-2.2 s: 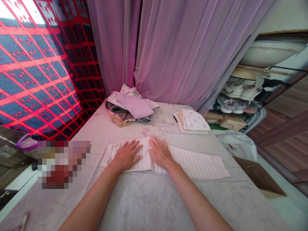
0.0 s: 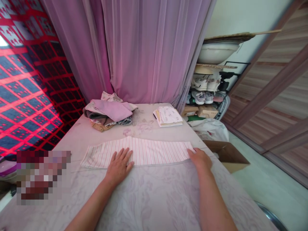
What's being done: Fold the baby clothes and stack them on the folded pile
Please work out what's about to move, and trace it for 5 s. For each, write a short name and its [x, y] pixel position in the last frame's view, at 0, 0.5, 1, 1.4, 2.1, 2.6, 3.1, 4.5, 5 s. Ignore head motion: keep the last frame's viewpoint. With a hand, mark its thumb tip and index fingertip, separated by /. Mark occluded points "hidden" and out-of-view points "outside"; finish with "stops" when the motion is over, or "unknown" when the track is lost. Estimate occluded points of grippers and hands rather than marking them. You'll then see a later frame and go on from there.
white pink-striped baby pants: [140, 153] [139, 152] [127, 153] [126, 153] stops
left hand: [132, 162]/[132, 152] [132, 162]/[133, 152] [118, 156]/[120, 147] [122, 158]/[125, 150] [130, 162]/[134, 156] [131, 162]/[134, 161] [136, 168]/[138, 156] stops
right hand: [189, 150]/[193, 150] [184, 141]/[188, 136] [135, 149]/[134, 142] [131, 154]/[130, 149] [158, 148]/[162, 142] [161, 152]/[163, 145] [149, 154]/[148, 146] [151, 140]/[155, 141] [150, 151]/[150, 143]

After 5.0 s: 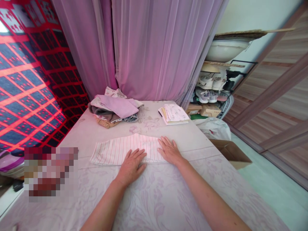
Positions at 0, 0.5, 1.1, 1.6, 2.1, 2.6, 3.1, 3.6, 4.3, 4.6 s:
white pink-striped baby pants: [133, 147] [133, 146] [121, 150] [118, 149] [116, 149] [137, 150] [138, 150] [139, 150] [137, 150] [136, 151]
left hand: [144, 165]/[147, 154] [145, 164]/[146, 152] [145, 141]/[144, 145] [100, 147]/[98, 151] [98, 150]/[95, 148] [120, 147]/[120, 136] [145, 154]/[138, 142] [145, 156]/[138, 143] [135, 150]/[137, 142] [119, 145]/[116, 141]
right hand: [158, 148]/[157, 140] [170, 152]/[172, 156] [143, 151]/[140, 148] [147, 152]/[143, 151] [130, 149]/[136, 140] [156, 147]/[157, 139] [147, 135]/[147, 137] [147, 138]/[144, 131] [143, 154]/[142, 145] [156, 149]/[154, 144]

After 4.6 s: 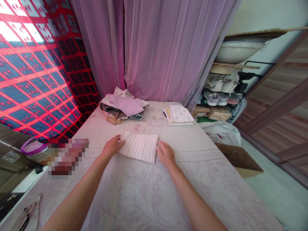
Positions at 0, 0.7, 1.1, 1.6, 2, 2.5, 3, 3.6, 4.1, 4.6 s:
white pink-striped baby pants: [140, 147] [140, 142] [140, 142] [139, 143] [139, 144] [139, 144] [142, 145] [140, 147] [142, 145] [142, 130]
left hand: [124, 140]/[122, 136] [141, 158]/[143, 152] [143, 153]/[145, 154] [142, 157]/[145, 154] [146, 159]/[146, 154] [151, 160]/[147, 153] [139, 154]/[140, 148] [126, 144]/[122, 144] [130, 139]/[129, 138] [145, 126]/[141, 118]
right hand: [159, 147]/[157, 142] [152, 157]/[150, 156] [150, 158]/[150, 155] [156, 161]/[152, 157] [156, 157]/[153, 158] [155, 160]/[151, 159] [157, 164]/[150, 161] [157, 155]/[154, 153] [158, 151]/[154, 149] [143, 145]/[146, 127]

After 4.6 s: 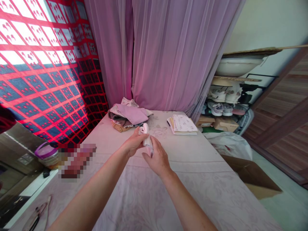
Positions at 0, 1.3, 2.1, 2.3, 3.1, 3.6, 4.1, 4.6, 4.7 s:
white pink-striped baby pants: [147, 138] [165, 159] [164, 158] [165, 157] [177, 127] [183, 122] stops
left hand: [150, 133]/[146, 126] [166, 174]/[166, 160] [155, 154]/[154, 154] [158, 153]/[155, 156] [170, 125]/[166, 121] [161, 136]/[160, 130] [156, 138]/[156, 134] stops
right hand: [147, 152]/[151, 135] [162, 152]/[158, 147] [176, 155]/[176, 154] [173, 155]/[175, 158] [184, 129]/[185, 121] [189, 123]/[189, 119] [190, 123]/[189, 119] [189, 121]/[189, 116] [181, 122]/[181, 119]

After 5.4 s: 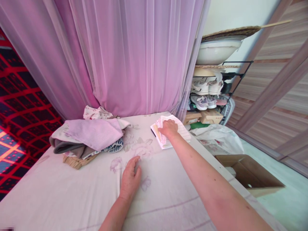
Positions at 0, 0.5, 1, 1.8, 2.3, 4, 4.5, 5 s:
left hand: [138, 168]/[139, 158] [138, 168]/[140, 158] [138, 168]/[140, 158] [139, 167]/[140, 158] [138, 168]/[140, 158] [93, 153]/[91, 154] unknown
right hand: [159, 127]/[164, 124] [163, 127]/[165, 125] [164, 123]/[164, 123] [161, 124]/[162, 125] [164, 127]/[163, 124] [172, 172]/[167, 167] stops

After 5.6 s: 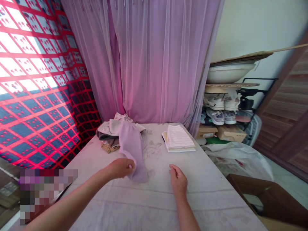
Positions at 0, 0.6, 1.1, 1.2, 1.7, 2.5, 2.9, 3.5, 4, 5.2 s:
lilac baby pants: [132, 151] [139, 159] [150, 166] [152, 167] [160, 170] [157, 159] [157, 159] [156, 179] [162, 179] [154, 179]
left hand: [132, 171]/[131, 171] [135, 159]/[135, 155] [149, 180]/[149, 183] [142, 165]/[141, 168] [141, 153]/[139, 149] [127, 191]/[133, 176] [130, 171]/[131, 171] [114, 174]/[111, 172] [125, 149]/[123, 138] [115, 178]/[113, 170]
right hand: [173, 169]/[169, 166] [170, 167]/[168, 165] [167, 170]/[166, 164] [175, 170]/[174, 163] [201, 167]/[200, 161] [186, 168]/[188, 158] [184, 168]/[190, 159] [190, 191]/[189, 192] [203, 193]/[205, 195] [197, 176]/[198, 173]

